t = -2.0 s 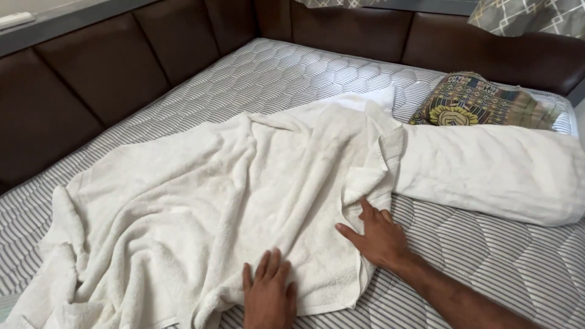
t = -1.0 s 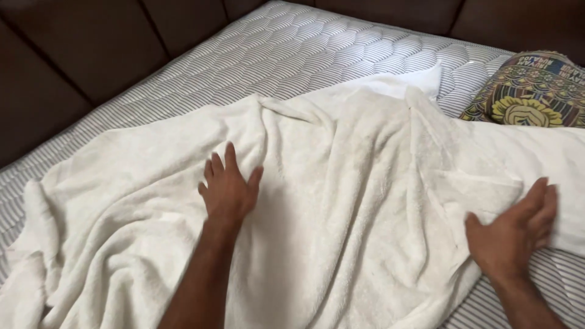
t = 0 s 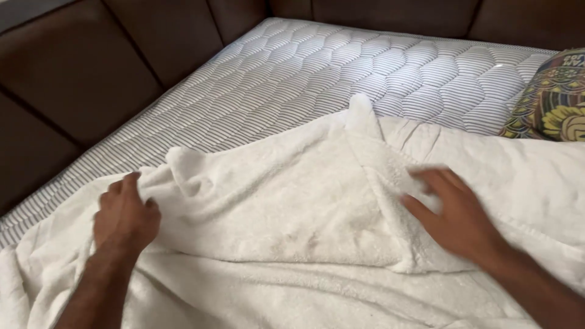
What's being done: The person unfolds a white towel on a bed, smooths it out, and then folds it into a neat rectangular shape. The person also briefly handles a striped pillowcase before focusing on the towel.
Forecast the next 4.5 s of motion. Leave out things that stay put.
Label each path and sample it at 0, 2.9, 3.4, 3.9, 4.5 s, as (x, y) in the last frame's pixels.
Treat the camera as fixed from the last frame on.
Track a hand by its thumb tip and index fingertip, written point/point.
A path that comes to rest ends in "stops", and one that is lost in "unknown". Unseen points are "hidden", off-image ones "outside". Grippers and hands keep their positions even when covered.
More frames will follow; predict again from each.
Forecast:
white towel: (261, 242) (239, 272) (254, 278) (272, 286) outside
left hand: (154, 207)/(131, 178) outside unknown
right hand: (413, 197)/(423, 173) (509, 216)/(516, 210) unknown

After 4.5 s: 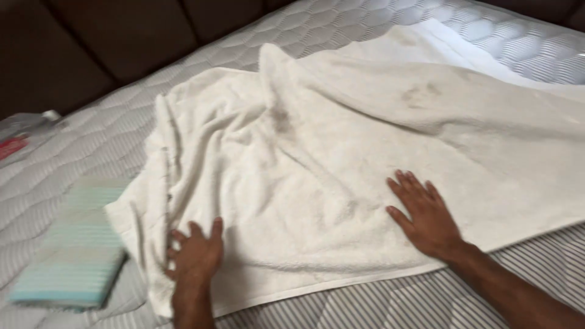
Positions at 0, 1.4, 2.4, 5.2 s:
white towel: (338, 164) (291, 159) (257, 167) (293, 123)
folded green striped pillowcase: (75, 242) (90, 244) outside hidden
left hand: (220, 220)/(191, 223) (66, 242)/(40, 245) (22, 243)/outside (167, 131)/(139, 121)
right hand: (389, 211)/(392, 179) (197, 254)/(185, 223) (124, 242)/(123, 206) (260, 227)/(264, 210)

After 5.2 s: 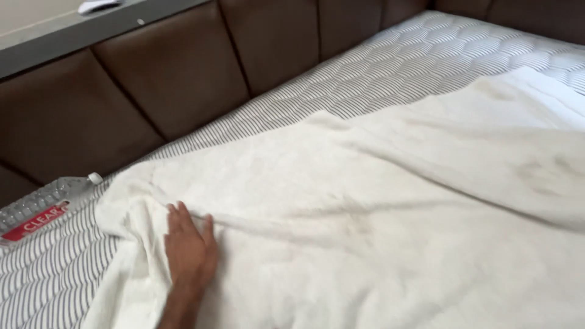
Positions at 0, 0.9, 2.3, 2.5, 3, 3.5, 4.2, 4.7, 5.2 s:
white towel: (366, 219) (406, 252) (389, 260) (392, 262) (391, 240) (389, 248) (411, 257) (419, 262) (415, 247)
left hand: (211, 222)/(181, 209) (336, 328)/(300, 293) outside/(364, 300) outside/(365, 299) (382, 293)/(356, 255) (390, 301)/(362, 262) outside outside/(418, 325) outside
right hand: outside/(313, 304) (471, 325)/(477, 277) outside/(481, 290) outside/(489, 293) (473, 280)/(470, 239) (477, 295)/(481, 253) outside/(535, 308) outside outside

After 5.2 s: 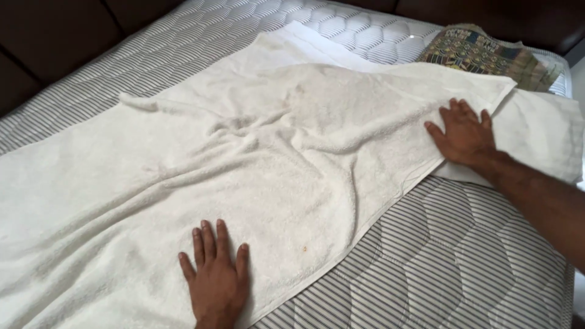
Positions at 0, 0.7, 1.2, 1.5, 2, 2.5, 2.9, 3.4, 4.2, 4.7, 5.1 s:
white towel: (215, 169) (253, 143) (234, 148) (229, 151) (196, 173) (140, 206) (109, 250) (92, 243) (104, 264) (73, 277) (78, 279)
left hand: (244, 245)/(217, 220) (246, 264)/(240, 244) (246, 234)/(216, 211) (248, 230)/(219, 208) (253, 219)/(252, 206) (227, 221)/(238, 222) (136, 238)/(151, 235) (43, 269)/(60, 263) (23, 305)/(31, 297) outside outside
right hand: (428, 124)/(442, 107) (477, 105)/(486, 90) (460, 92)/(486, 76) (455, 62)/(460, 57) (311, 182)/(309, 177) (258, 259)/(244, 237) (279, 241)/(275, 220) (323, 209)/(314, 190) (272, 261)/(256, 237) (220, 300)/(212, 275) (180, 295)/(179, 282)

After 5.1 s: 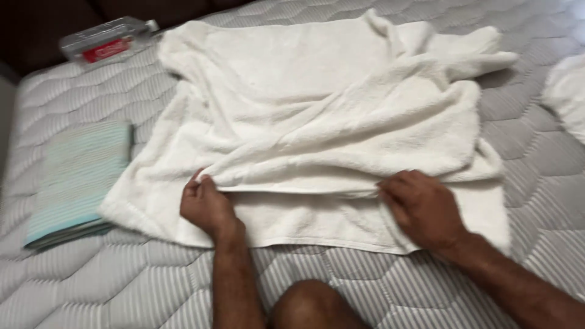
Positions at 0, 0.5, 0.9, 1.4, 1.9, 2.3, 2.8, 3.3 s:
white towel: (320, 142) (308, 145) (299, 136) (299, 135) (293, 139) (289, 139) (314, 119) (421, 85)
left hand: (204, 176)/(203, 170) (142, 189)/(132, 189) (145, 201)/(122, 189) (131, 199)/(124, 196) (124, 189)/(117, 187) (122, 199)/(112, 190) (130, 130)/(138, 135) outside
right hand: (379, 197)/(379, 188) (364, 224)/(351, 194) (374, 230)/(348, 195) (402, 222)/(378, 185) (403, 224)/(379, 186) (403, 224)/(383, 189) (489, 198)/(480, 184) outside

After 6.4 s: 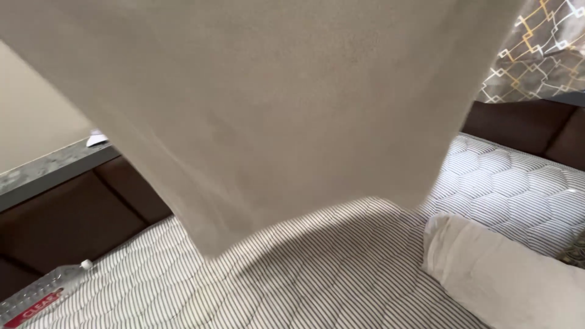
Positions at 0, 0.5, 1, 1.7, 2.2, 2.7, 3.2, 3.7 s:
white towel: hidden (298, 213) (333, 287) (327, 296) (322, 284) (319, 282) (310, 276) (309, 259)

